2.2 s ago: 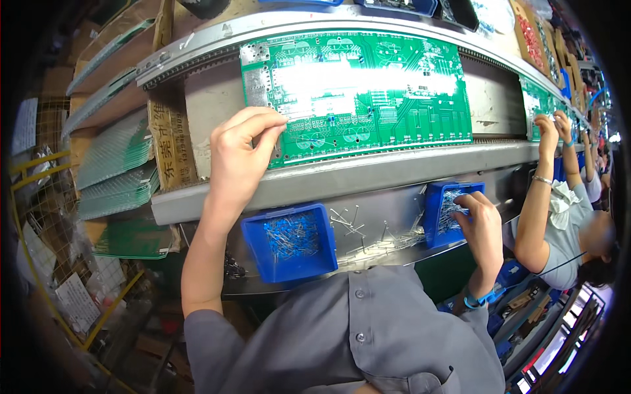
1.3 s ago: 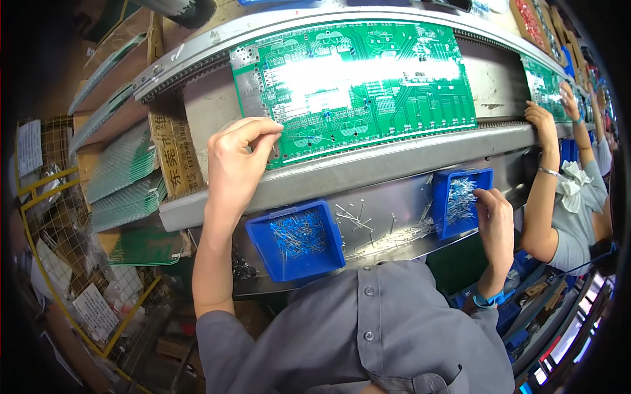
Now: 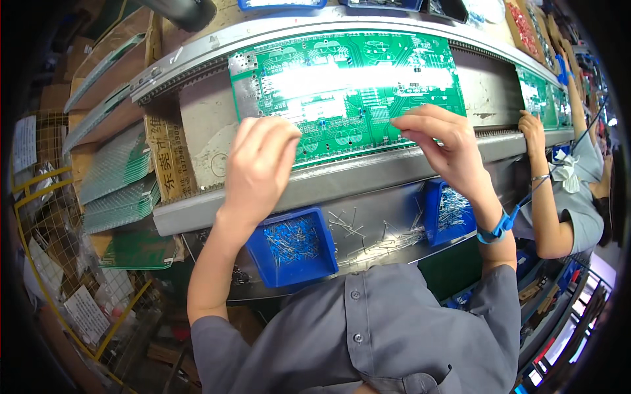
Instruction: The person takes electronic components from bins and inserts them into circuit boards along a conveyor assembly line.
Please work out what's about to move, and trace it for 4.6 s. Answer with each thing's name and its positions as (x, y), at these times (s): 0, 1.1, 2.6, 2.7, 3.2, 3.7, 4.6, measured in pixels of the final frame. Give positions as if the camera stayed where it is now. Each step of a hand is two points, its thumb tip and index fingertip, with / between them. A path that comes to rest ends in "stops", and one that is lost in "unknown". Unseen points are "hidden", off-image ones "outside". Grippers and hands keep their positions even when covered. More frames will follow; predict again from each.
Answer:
left hand: (291, 140)/(293, 134) (252, 124)/(256, 113) (283, 129)/(286, 120) (297, 129)/(301, 120) (310, 128)/(314, 120) (311, 130)/(314, 122) (312, 124)/(314, 111)
right hand: (409, 132)/(398, 120) (336, 123)/(331, 116) (358, 66)/(352, 53) (372, 28)/(370, 17) outside outside outside

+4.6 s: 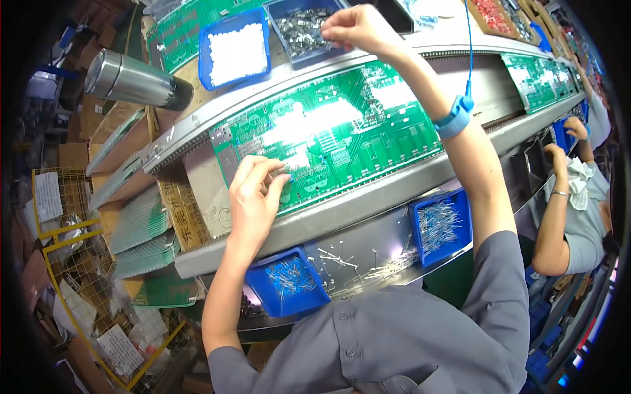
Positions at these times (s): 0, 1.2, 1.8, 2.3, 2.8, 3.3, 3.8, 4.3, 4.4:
small black electronic component: (321, 33) (384, 95) (393, 84) (386, 89) (382, 92) (381, 92) (375, 76) (367, 69) (365, 69)
left hand: (285, 176)/(284, 165) (346, 73)/(346, 70) (357, 66)/(357, 64) (357, 66)/(356, 64) unknown
right hand: (327, 33)/(324, 33) (392, 94)/(384, 90) (400, 84)/(394, 79) (391, 90)/(386, 84) (387, 94)/(382, 88) (386, 93)/(380, 88) (380, 78)/(376, 72) (372, 69)/(369, 64) (371, 69)/(368, 65)

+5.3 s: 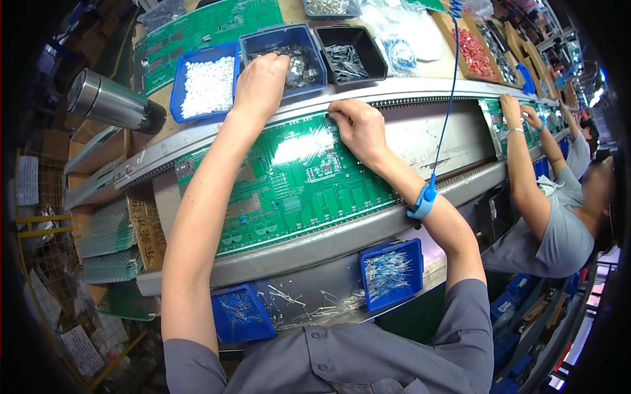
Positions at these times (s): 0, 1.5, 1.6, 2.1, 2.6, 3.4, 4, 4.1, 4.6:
small black component with metal leads: hidden hidden (339, 50) (349, 93) (338, 109) (333, 115) (331, 117) stops
left hand: (280, 71)/(282, 67) (197, 203)/(198, 198) (192, 206)/(193, 200) (186, 211)/(188, 204) (184, 210)/(187, 201) (184, 210)/(186, 202) (184, 210)/(184, 200) (185, 209)/(184, 199) (192, 206)/(193, 196)
right hand: (334, 113)/(332, 109) (342, 60)/(346, 57) (340, 53)/(343, 49) (354, 92)/(353, 86) (343, 112)/(345, 108) (338, 112)/(346, 110) (336, 113)/(345, 110) (336, 114)/(345, 111) (324, 89)/(326, 83)

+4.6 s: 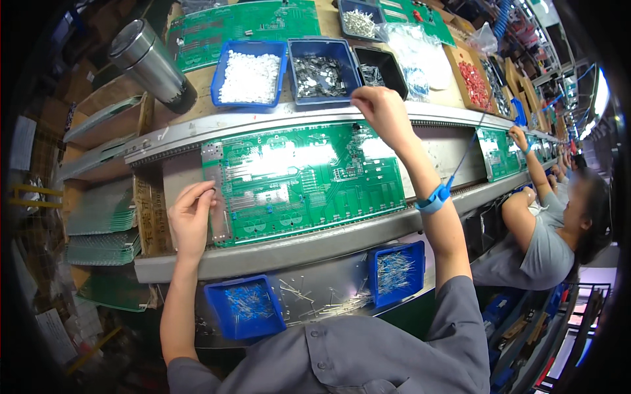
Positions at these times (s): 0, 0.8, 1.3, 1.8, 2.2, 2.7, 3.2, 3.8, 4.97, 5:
left hand: (209, 193)/(212, 183) (217, 188)/(218, 184) (226, 187)/(226, 180) (226, 187)/(228, 182) (228, 185)/(230, 180) (234, 186)/(237, 181) (226, 162)/(230, 153) (252, 80)/(255, 80) (213, 129)/(216, 124) (213, 137)/(216, 131)
right hand: (351, 101)/(353, 96) (326, 76)/(323, 70) (325, 73)/(324, 68) (316, 112)/(312, 107) (283, 156)/(278, 155) (264, 174)/(261, 170) (247, 183)/(243, 179) (249, 190)/(244, 187) (258, 194)/(239, 184) (257, 184)/(239, 174)

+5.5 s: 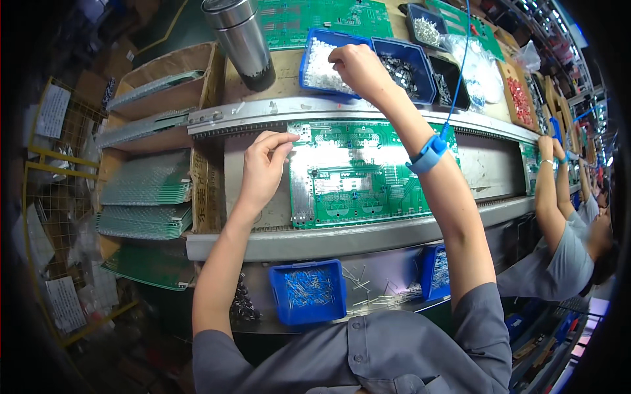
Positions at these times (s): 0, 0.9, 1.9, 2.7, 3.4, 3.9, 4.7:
small white plastic connector: hidden hidden hidden hidden hidden (329, 65) (314, 168)
left hand: (290, 145)/(295, 137) (297, 160)/(303, 152) (287, 154)/(291, 148) (302, 173)/(305, 167) (301, 171)/(305, 167) (303, 171)/(303, 165) (309, 173)/(315, 159)
right hand: (337, 65)/(331, 60) (331, 80)/(325, 76) (315, 161)/(309, 163) (335, 67)/(329, 64) (332, 67)/(329, 66) (332, 66)/(328, 61) (333, 178)/(322, 169)

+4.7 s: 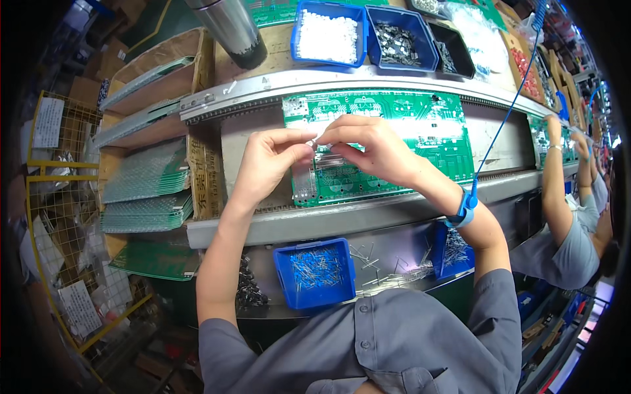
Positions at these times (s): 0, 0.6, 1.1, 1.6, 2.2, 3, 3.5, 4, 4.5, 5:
small white plastic connector: (314, 143) (332, 141) (324, 148) (317, 152) (315, 151) hidden hidden hidden hidden hidden
left hand: (309, 149)/(314, 133) (301, 149)/(302, 144) (299, 153)/(301, 146) (298, 150)/(298, 145) (300, 150)/(300, 144) (304, 154)/(304, 148) (303, 152)/(303, 148) (302, 153)/(301, 149) stops
right hand: (334, 153)/(321, 143) (347, 147)/(337, 141) (335, 155)/(327, 145) (326, 157)/(321, 151) (329, 161)/(319, 153) (355, 211)/(343, 198) (354, 212)/(343, 199) (352, 211)/(347, 202) (352, 212)/(342, 199) (343, 215)/(330, 200)

